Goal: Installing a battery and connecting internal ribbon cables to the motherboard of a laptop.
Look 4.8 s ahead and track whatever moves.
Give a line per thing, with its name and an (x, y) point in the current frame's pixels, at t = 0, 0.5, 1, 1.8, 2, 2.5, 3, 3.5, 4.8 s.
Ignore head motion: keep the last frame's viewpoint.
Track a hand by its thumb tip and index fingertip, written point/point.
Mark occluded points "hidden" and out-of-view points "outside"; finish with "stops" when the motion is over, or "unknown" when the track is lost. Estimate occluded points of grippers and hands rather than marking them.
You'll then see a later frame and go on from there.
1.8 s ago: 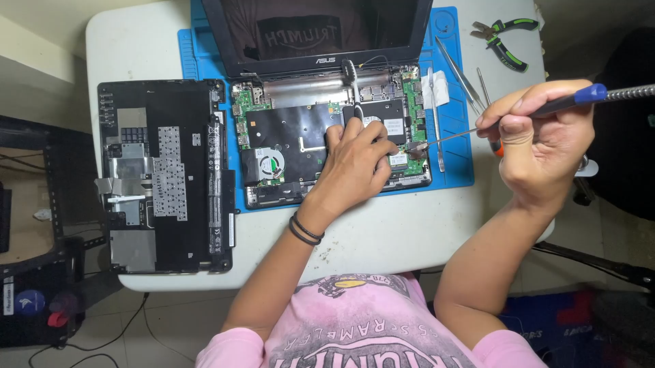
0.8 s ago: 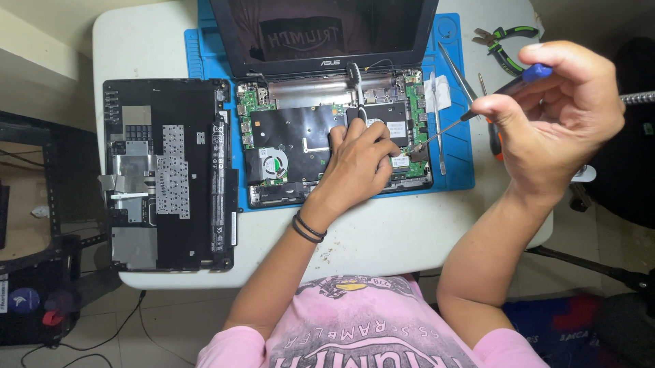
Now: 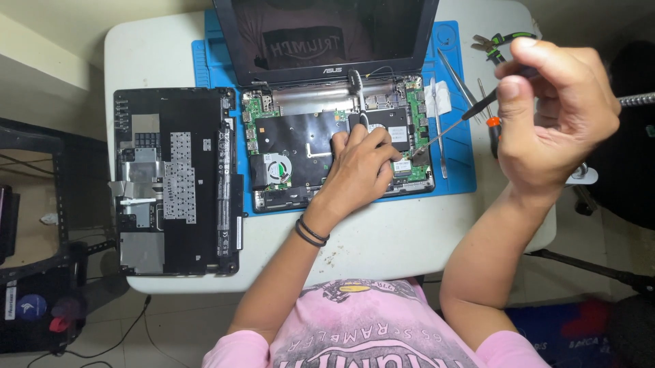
long black screwdriver with blue cap: (475, 109) (470, 111) (470, 105) (475, 101) (474, 98) (475, 97) (442, 88) (333, 73) (339, 126)
thin black antenna wire: (384, 67) (384, 67) (384, 67) (384, 67) (384, 67) (384, 67) (384, 67) hidden (411, 103)
left hand: (381, 161)/(397, 162) (380, 162)/(397, 161) (380, 162)/(397, 161) (380, 161)/(397, 161) (380, 160)/(397, 161) (387, 159)/(396, 149) (367, 128)/(379, 126) (296, 127)/(308, 107) (386, 117)/(402, 101)
right hand: (510, 73)/(519, 48) (514, 81)/(498, 48) (493, 74)/(499, 51) (501, 72)/(513, 38) (491, 60)/(514, 37) (491, 59)/(517, 31) (499, 72)/(488, 38) (404, 66)/(397, 74) (422, 111)/(418, 110)

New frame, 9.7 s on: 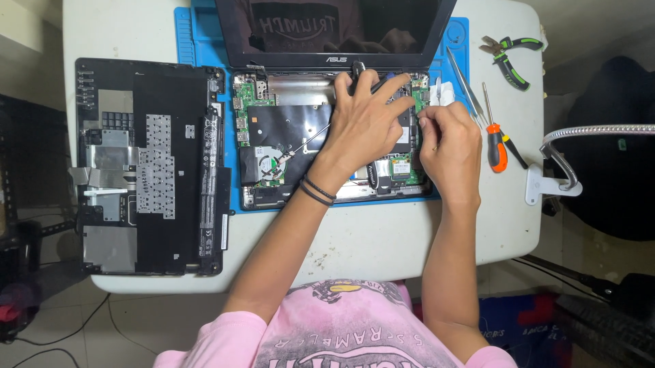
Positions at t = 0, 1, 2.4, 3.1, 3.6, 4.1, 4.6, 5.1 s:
thin black antenna wire: (418, 113) (418, 112) (417, 115) (416, 120) (414, 132) (415, 138) stops
left hand: (389, 121)/(409, 106) (407, 108)/(411, 111) (407, 108)/(414, 105) (398, 100)/(408, 109) (402, 123)/(409, 129) (401, 136)/(406, 141) stops
right hand: (427, 118)/(422, 120) (428, 113)/(422, 115) (429, 113)/(423, 115) (428, 124)/(422, 126) (424, 141)/(417, 140) (425, 146)/(421, 144) (422, 145)/(418, 146) (428, 139)/(428, 141)

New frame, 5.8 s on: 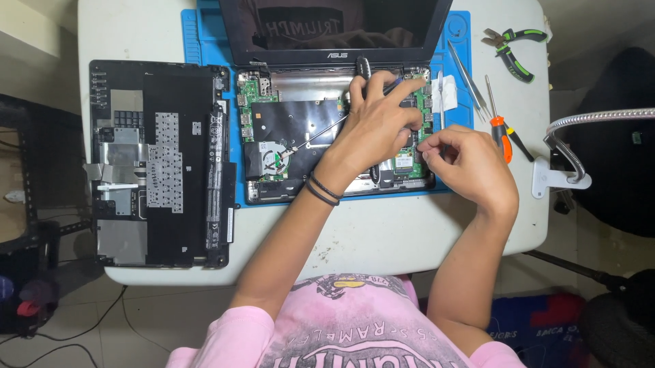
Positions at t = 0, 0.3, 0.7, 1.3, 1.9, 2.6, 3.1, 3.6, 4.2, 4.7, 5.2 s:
left hand: (401, 135)/(411, 133) (395, 141)/(402, 141) (391, 148)/(390, 150) (390, 152)/(390, 153) (390, 153)/(389, 154) (391, 151)/(389, 153) (393, 152)/(389, 154) (392, 152)/(389, 153) (397, 147)/(395, 147) (367, 138)/(374, 131) (338, 135)/(349, 115)
right hand: (431, 154)/(426, 153) (423, 160)/(413, 161) (419, 153)/(411, 154) (419, 151)/(417, 151) (418, 154)/(417, 154) (418, 151)/(419, 156) (420, 150)/(420, 155) (421, 154)/(424, 158) (433, 143)/(430, 133) (416, 136)/(422, 128) (414, 139)/(424, 126)

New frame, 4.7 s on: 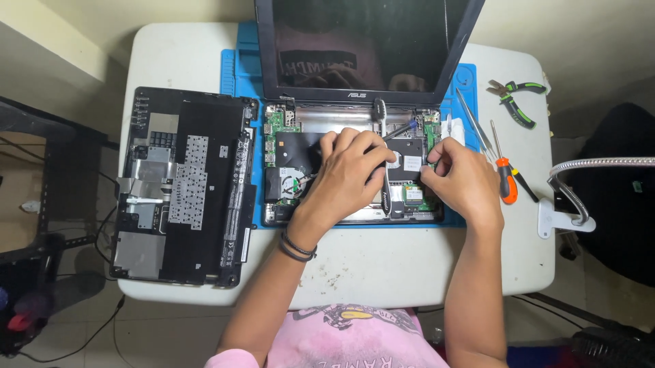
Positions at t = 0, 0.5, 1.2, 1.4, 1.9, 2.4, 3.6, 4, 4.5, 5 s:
long black screwdriver with blue cap: (363, 153) (361, 148) (365, 154) (363, 153) (374, 164) (366, 155) (381, 162) (360, 169) (343, 184) (343, 184)
long black laptop battery: (238, 197) (238, 197) (238, 197) (238, 197) (238, 197) (238, 197) (238, 197) (238, 197) (243, 203) (252, 186)
left hand: (381, 170)/(388, 164) (354, 166)/(365, 149) (352, 161)/(370, 147) (355, 168)/(365, 164) (307, 157)/(315, 146) (309, 158)/(307, 154) (365, 200)/(358, 197) (371, 207)/(367, 204) (263, 186)/(265, 174) (242, 200)/(236, 165)
right hand: (426, 172)/(432, 165) (424, 174)/(433, 163) (402, 150)/(414, 128) (385, 156)/(377, 140) (388, 167)/(387, 163) (375, 160)/(375, 150) (404, 171)/(402, 170) (375, 174)/(377, 163) (303, 188)/(301, 175) (254, 199)/(228, 169)

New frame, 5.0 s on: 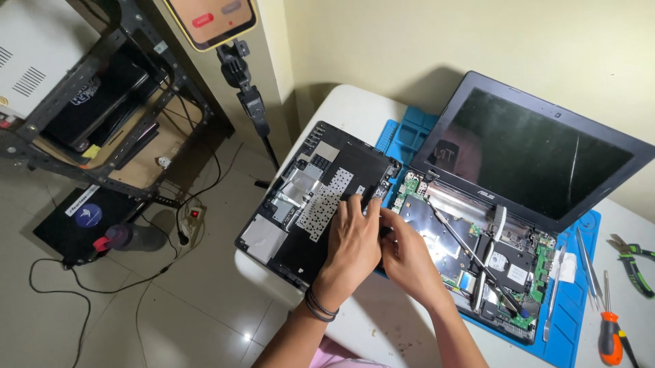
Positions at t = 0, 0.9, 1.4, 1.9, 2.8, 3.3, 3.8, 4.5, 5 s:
long black screwdriver with blue cap: (473, 256) (473, 256) (495, 271) (504, 271) (482, 283) stops
long black laptop battery: (375, 227) (391, 230) (456, 233) (458, 226) (509, 218) (509, 209) (529, 236) (500, 213) (500, 212)
black and white toothbrush: (488, 258) (488, 258) (488, 258) (485, 244) (468, 274) stops
left hand: (366, 235)/(378, 206) (399, 218)/(395, 187) (459, 215)/(437, 182) (457, 212)/(446, 177) (508, 217)/(474, 181) (509, 221)/(509, 207) (510, 239)/(527, 215) (468, 219)/(495, 200) (467, 218)/(490, 201)
right hand: (387, 239)/(374, 207) (398, 246)/(393, 225) (480, 267)/(497, 265) (498, 269)/(499, 265) (526, 251)/(544, 228) (525, 246)/(526, 236) (563, 240)/(578, 228) (536, 235)/(543, 227) (529, 226)/(537, 223)

